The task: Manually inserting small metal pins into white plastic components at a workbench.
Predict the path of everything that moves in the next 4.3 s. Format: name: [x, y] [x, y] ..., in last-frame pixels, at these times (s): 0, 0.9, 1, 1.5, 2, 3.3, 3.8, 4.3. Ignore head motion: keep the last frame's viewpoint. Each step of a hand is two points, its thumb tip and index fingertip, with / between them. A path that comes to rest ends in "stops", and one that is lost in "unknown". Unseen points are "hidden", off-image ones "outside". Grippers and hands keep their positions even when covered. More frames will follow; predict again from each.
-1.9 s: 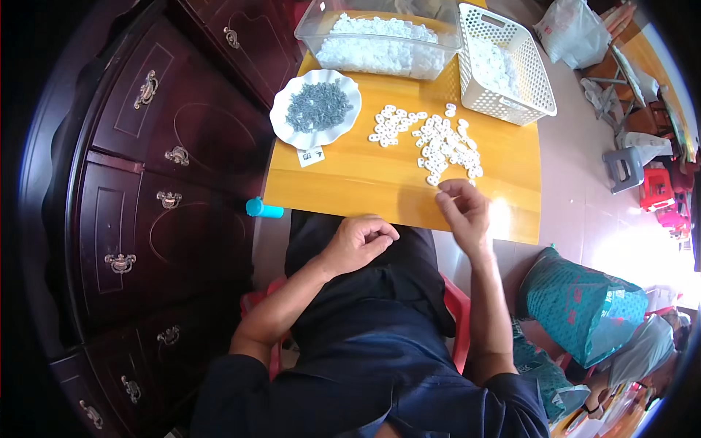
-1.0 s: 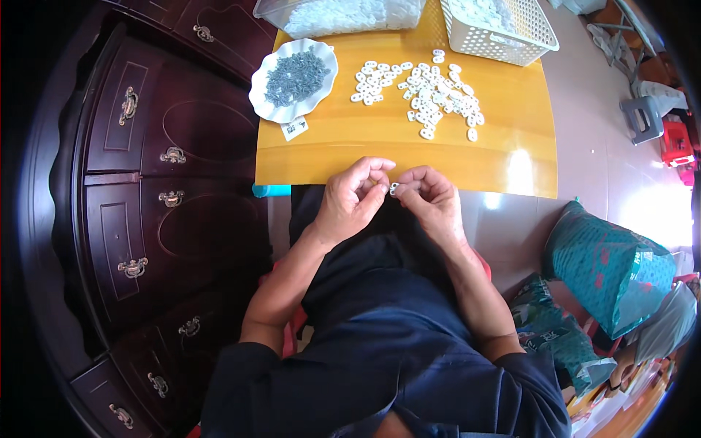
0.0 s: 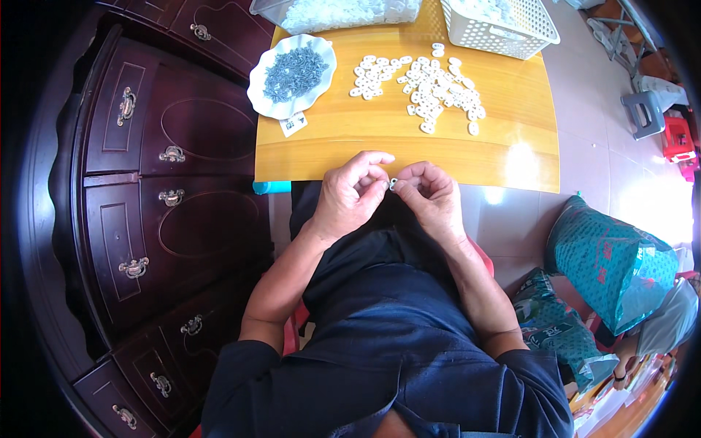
small white plastic insert: [394, 184] [403, 172] [406, 170] stops
white oval plastic shell: [368, 95] [368, 94] [373, 107] [384, 119] [379, 119] [395, 160] [393, 153] [385, 159]
left hand: [382, 182]/[388, 162] [365, 116]/[368, 93] [369, 125]/[371, 107] [381, 128]/[383, 116] [380, 129]/[375, 123] [398, 169]/[400, 151] [390, 159]/[394, 152] [387, 163]/[390, 146]
right hand: [398, 186]/[400, 181] [410, 173]/[408, 162] [413, 171]/[411, 162] stops

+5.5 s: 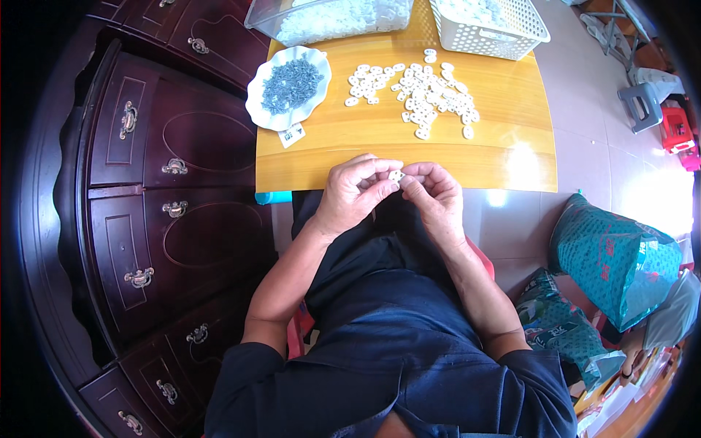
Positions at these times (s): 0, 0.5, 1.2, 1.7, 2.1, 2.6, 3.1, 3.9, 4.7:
pile of white plastic parts: [432, 96] [432, 96] [432, 96] [432, 96] [432, 96] [432, 96] [432, 96] [423, 101] [417, 98]
left hand: [392, 185]/[399, 166] [399, 193]/[404, 171] [398, 188]/[404, 168] [400, 182]/[405, 168] [402, 183]/[410, 167] [401, 140]/[401, 138] [434, 69]/[440, 42] [404, 155]/[399, 108] [309, 99]/[307, 80]
right hand: [407, 179]/[405, 171] [406, 179]/[397, 182] [414, 172]/[400, 182] [412, 174]/[398, 183] [416, 171]/[402, 181] [400, 178]/[387, 187] [398, 179]/[388, 190] [390, 186]/[381, 193] [391, 184]/[382, 191]

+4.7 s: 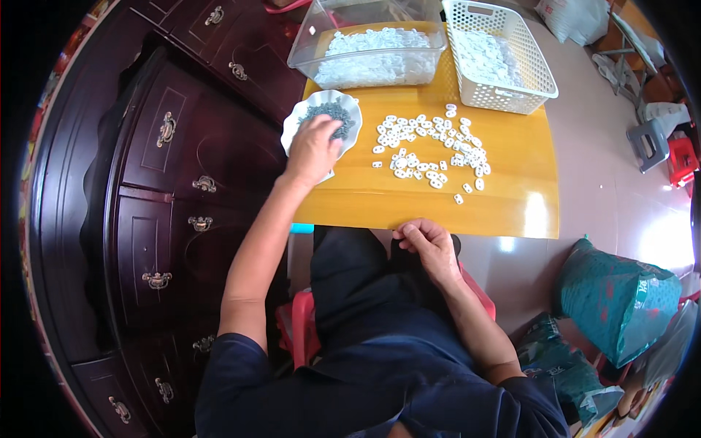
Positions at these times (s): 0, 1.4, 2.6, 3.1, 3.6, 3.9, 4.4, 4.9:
pinch of small metal pins: hidden [395, 127] [433, 152] [433, 152] hidden hidden hidden hidden
left hand: [341, 142]/[341, 124] [391, 133]/[393, 128] [351, 122]/[354, 116] [327, 132]/[328, 117] [356, 168]/[360, 155] [392, 217]/[396, 202] [381, 243]/[385, 229] [376, 253]/[380, 236]
right hand: [408, 227]/[399, 232] [407, 225]/[398, 233] [407, 226]/[397, 233] [408, 223]/[399, 230] [405, 227]/[395, 234] [405, 222]/[388, 230] [390, 228]/[377, 239] [388, 241]/[381, 246]

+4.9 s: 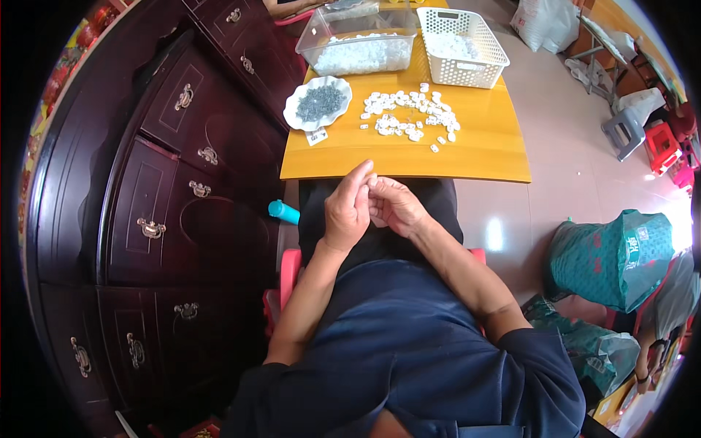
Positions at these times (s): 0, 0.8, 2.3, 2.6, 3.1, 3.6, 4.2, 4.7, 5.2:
left hand: [363, 185]/[366, 164] [362, 188]/[371, 165] [368, 190]/[368, 183] [367, 188]/[366, 186] [364, 185]/[362, 186] [363, 187]/[360, 189] [344, 160]/[343, 169] [311, 110]/[309, 111] [368, 185]/[370, 178]

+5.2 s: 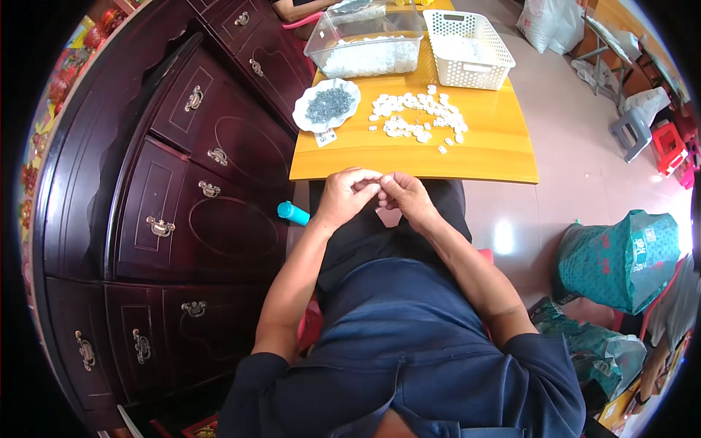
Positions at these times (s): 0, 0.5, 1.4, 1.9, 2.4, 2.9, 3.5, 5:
small white plastic insert: [442, 149] hidden hidden [407, 176] [401, 182] [401, 182] [400, 183] [450, 151]
left hand: [377, 185]/[379, 179] [374, 195]/[376, 193] [383, 203]/[384, 200] [389, 184]/[391, 179] [391, 179]/[393, 178] [390, 180]/[392, 181] [390, 180]/[391, 180] [420, 160]/[420, 143]
right hand: [384, 177]/[379, 188] [429, 151]/[431, 152] [437, 154]/[443, 152] [412, 172]/[408, 174] [406, 178]/[404, 174] [405, 179]/[405, 176] [403, 181]/[403, 177] [457, 148]/[458, 145]

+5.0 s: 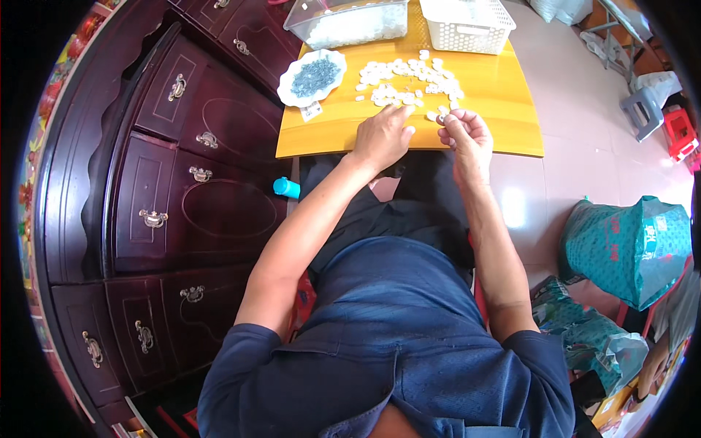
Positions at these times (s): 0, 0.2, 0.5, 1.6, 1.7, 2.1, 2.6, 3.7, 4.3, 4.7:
small white plastic insert: [441, 119] [451, 116] [457, 113] [395, 148] [395, 148] [394, 149] [395, 149] [393, 153] hidden hidden
white oval plastic shell: [432, 116] [432, 116] [438, 112] [359, 152] [358, 151] [363, 153] stops
left hand: [411, 130]/[411, 111] [427, 122]/[429, 104] [439, 123]/[438, 118] [383, 150]/[381, 136] [382, 150]/[380, 135] [380, 151]/[379, 137] [384, 153]/[382, 136] [389, 158]/[388, 142] [391, 159]/[385, 135] [394, 164]/[387, 139]
right hand: [451, 116]/[451, 113] [459, 114]/[461, 110] [466, 112]/[468, 110] [402, 143]/[403, 139] unknown

